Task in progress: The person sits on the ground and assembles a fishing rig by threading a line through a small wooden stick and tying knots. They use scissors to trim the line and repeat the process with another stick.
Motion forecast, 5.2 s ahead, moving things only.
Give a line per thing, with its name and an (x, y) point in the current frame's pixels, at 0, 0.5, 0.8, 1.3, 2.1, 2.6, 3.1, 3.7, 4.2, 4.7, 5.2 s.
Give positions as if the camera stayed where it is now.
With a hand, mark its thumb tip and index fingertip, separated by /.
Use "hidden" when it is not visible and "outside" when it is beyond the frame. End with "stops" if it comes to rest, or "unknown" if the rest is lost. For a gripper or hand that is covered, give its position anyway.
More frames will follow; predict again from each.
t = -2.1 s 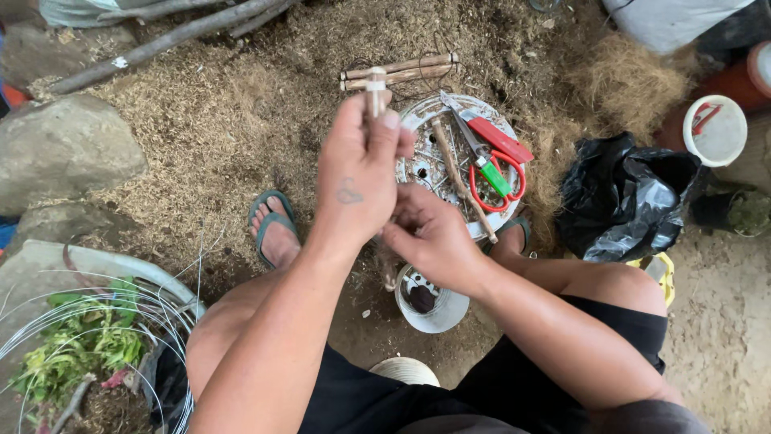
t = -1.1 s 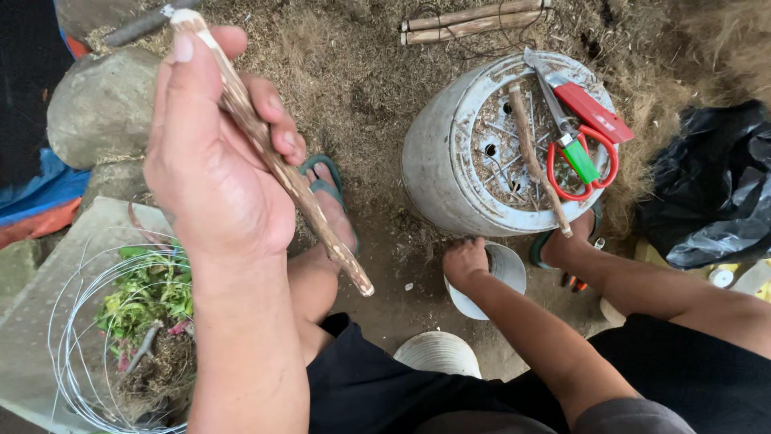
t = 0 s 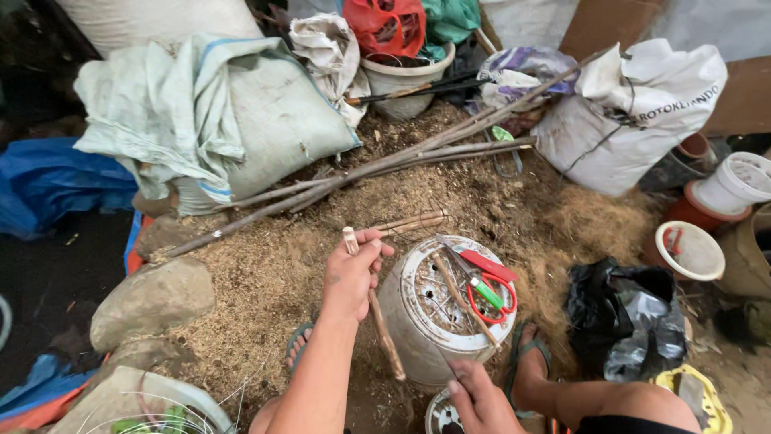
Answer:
short peeled wooden stick: (375, 305) (420, 292) (409, 327) (450, 280) (460, 270) (434, 319) (439, 316) (442, 307) (416, 312) (422, 305) (445, 309)
thin black line: (441, 356) (452, 310) (472, 274) (476, 269) (483, 262) (482, 267) (483, 270) (482, 278) (480, 278) (488, 282) (481, 274)
left hand: (379, 243)/(381, 236) (448, 280)/(451, 264) (455, 277)/(455, 289) (470, 279)/(462, 286) (472, 263)/(473, 264) (471, 269)/(467, 263) (469, 265)/(473, 275) (467, 284)/(479, 275) (474, 279)/(475, 275) (485, 290)/(482, 292) (471, 278)/(475, 278)
right hand: (451, 387)/(451, 369) (459, 327)/(459, 330) (494, 268)/(491, 272) (476, 299)/(469, 255) (501, 254)/(490, 255) (495, 271)/(490, 276) (495, 273)/(495, 281) (490, 276)/(494, 282) (492, 280)/(493, 280) (495, 273)/(493, 270) (486, 270)/(483, 272)

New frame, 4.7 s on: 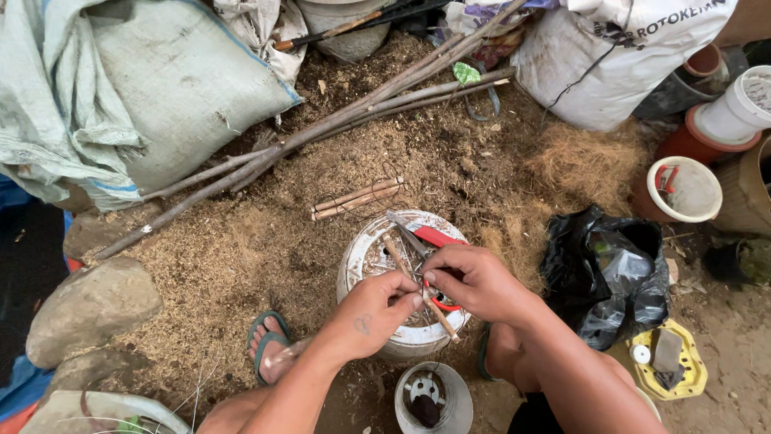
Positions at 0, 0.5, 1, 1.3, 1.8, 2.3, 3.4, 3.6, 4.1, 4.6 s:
short peeled wooden stick: (346, 325) (376, 323) (335, 322) (316, 321) (323, 319) (312, 322) (320, 331) (306, 327) (325, 324) (388, 283)
thin black line: (423, 287) (420, 272) (406, 273) (407, 282) (421, 304) (397, 285) (391, 290) (390, 291) (417, 306) (400, 277)
left hand: (419, 297)/(419, 296) (405, 281)/(411, 277) (399, 275)/(399, 263) (395, 282)/(395, 272) (408, 313)/(409, 304) (386, 286)/(387, 269) (384, 287)/(386, 273) (378, 284)/(377, 270) (405, 322)/(406, 311) (395, 284)/(399, 262)
right hand: (430, 277)/(427, 273) (426, 265)/(424, 266) (419, 284)/(415, 277) (427, 294)/(421, 284) (422, 286)/(417, 287) (406, 288)/(402, 290) (404, 290)/(401, 295) (406, 296)/(403, 296) (417, 295)/(415, 297) (408, 278)/(405, 280)

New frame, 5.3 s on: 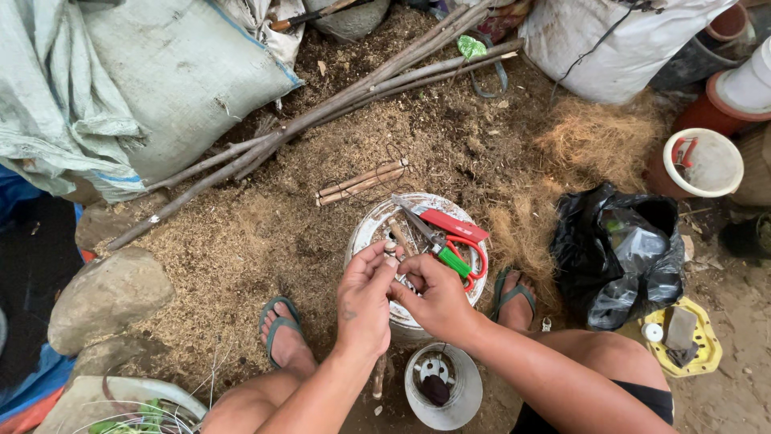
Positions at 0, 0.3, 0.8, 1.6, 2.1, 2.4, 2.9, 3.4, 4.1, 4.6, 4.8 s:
short peeled wooden stick: (384, 319) (383, 327) (392, 340) outside outside outside outside outside hidden hidden hidden
thin black line: (393, 268) (393, 266) (398, 276) outside outside outside (403, 427) outside outside outside outside
left hand: (390, 262)/(388, 243) (385, 264)/(385, 246) (387, 277)/(385, 251) outside outside outside outside outside/(393, 431) outside outside outside
right hand: (391, 284)/(402, 271) (393, 285)/(398, 269) (409, 292)/(410, 293) outside outside outside (404, 411)/(403, 414) (405, 433)/(399, 421) (410, 428)/(405, 428) outside outside

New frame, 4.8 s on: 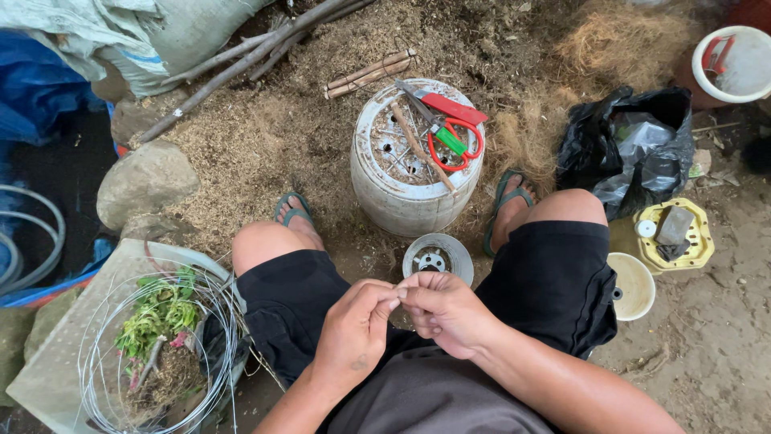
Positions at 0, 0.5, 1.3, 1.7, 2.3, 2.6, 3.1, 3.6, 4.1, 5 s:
short peeled wooden stick: hidden (427, 304) (385, 329) (396, 333) (407, 353) (412, 342) (419, 329) (435, 333) (429, 331) (397, 327)
thin black line: (399, 293) (374, 302) (385, 338) (401, 329) (415, 395) (423, 386) (431, 357) (435, 364) (429, 356) (409, 334)
left hand: (392, 297)/(393, 293) (361, 288)/(364, 291) (366, 312)/(368, 317) (377, 327)/(376, 333) (401, 381)/(397, 385) (394, 369)/(393, 374) (405, 363)/(414, 350) (430, 369)/(434, 365) (424, 355)/(420, 358) (399, 336)/(399, 342)
right hand: (402, 292)/(402, 299) (387, 305)/(385, 310) (406, 347)/(398, 345) (442, 286)/(437, 305) (440, 332)/(443, 350) (449, 323)/(453, 338) (465, 293)/(464, 311) (462, 298)/(460, 316) (459, 291)/(457, 311) (422, 335)/(419, 321)

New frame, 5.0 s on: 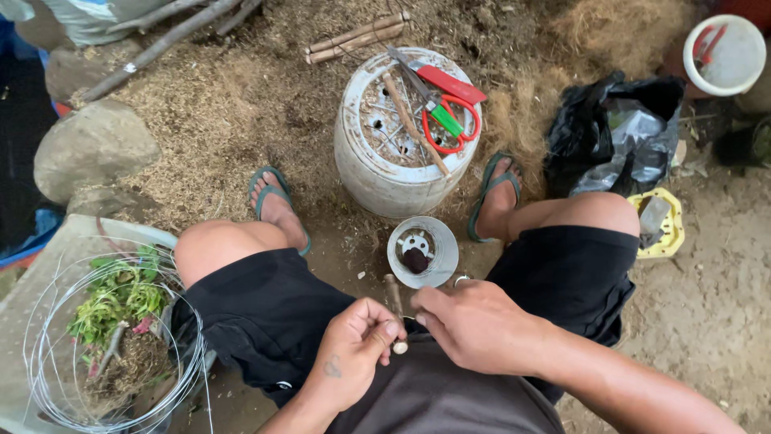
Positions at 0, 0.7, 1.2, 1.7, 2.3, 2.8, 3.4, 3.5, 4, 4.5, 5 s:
short peeled wooden stick: (395, 313) (380, 226) (403, 136) (395, 151) (402, 132) (397, 129) (396, 128) (398, 130) (397, 123) (393, 127) (397, 122)
thin black line: (407, 321) (387, 236) (415, 163) (411, 149) (417, 171) (411, 167) (406, 162) (407, 161) (405, 158) (407, 155) (407, 152)
left hand: (395, 322)/(395, 328) (386, 237)/(382, 244) (412, 159)/(405, 164) (405, 141)/(411, 144) (411, 180)/(426, 161) (399, 166)/(406, 132) (397, 160)/(396, 120) (396, 164)/(398, 123) (399, 159)/(400, 115) (396, 152)/(403, 135) (399, 142)/(395, 140)
right hand: (423, 323)/(420, 309) (379, 249)/(381, 247) (408, 171)/(406, 165) (412, 178)/(411, 171) (422, 197)/(410, 188) (418, 177)/(417, 173) (416, 170)/(413, 163) (419, 168)/(416, 161) (411, 167)/(411, 161) (413, 159)/(407, 161) (416, 159)/(410, 155)

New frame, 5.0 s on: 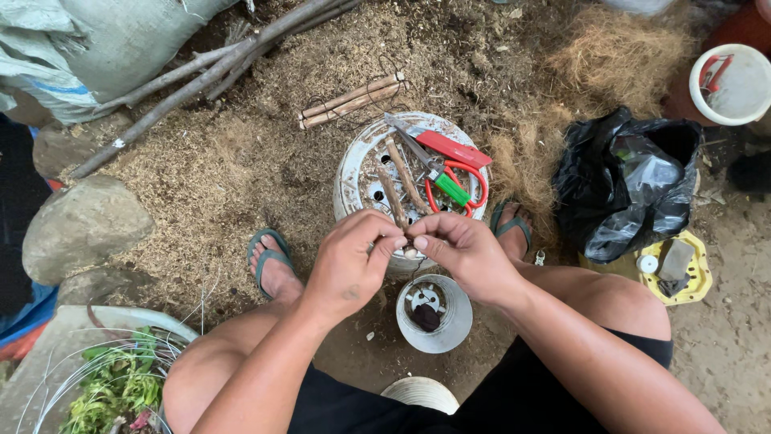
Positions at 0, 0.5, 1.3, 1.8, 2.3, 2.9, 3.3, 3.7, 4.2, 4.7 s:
left hand: (400, 239)/(396, 236) (379, 223)/(382, 226) (385, 225)/(386, 231) (391, 234)/(391, 239) (388, 229)/(390, 233) (400, 236)/(395, 236) (398, 224)/(405, 211) (409, 238)/(420, 201) (400, 239)/(404, 195) (398, 237)/(396, 190)
right hand: (420, 243)/(413, 238) (417, 244)/(416, 245) (462, 179)/(452, 201) (448, 180)/(453, 203) (422, 193)/(434, 199) (407, 246)/(408, 239) (407, 264)/(405, 257) (416, 263)/(410, 251) (412, 232)/(413, 228) (412, 231)/(408, 229)

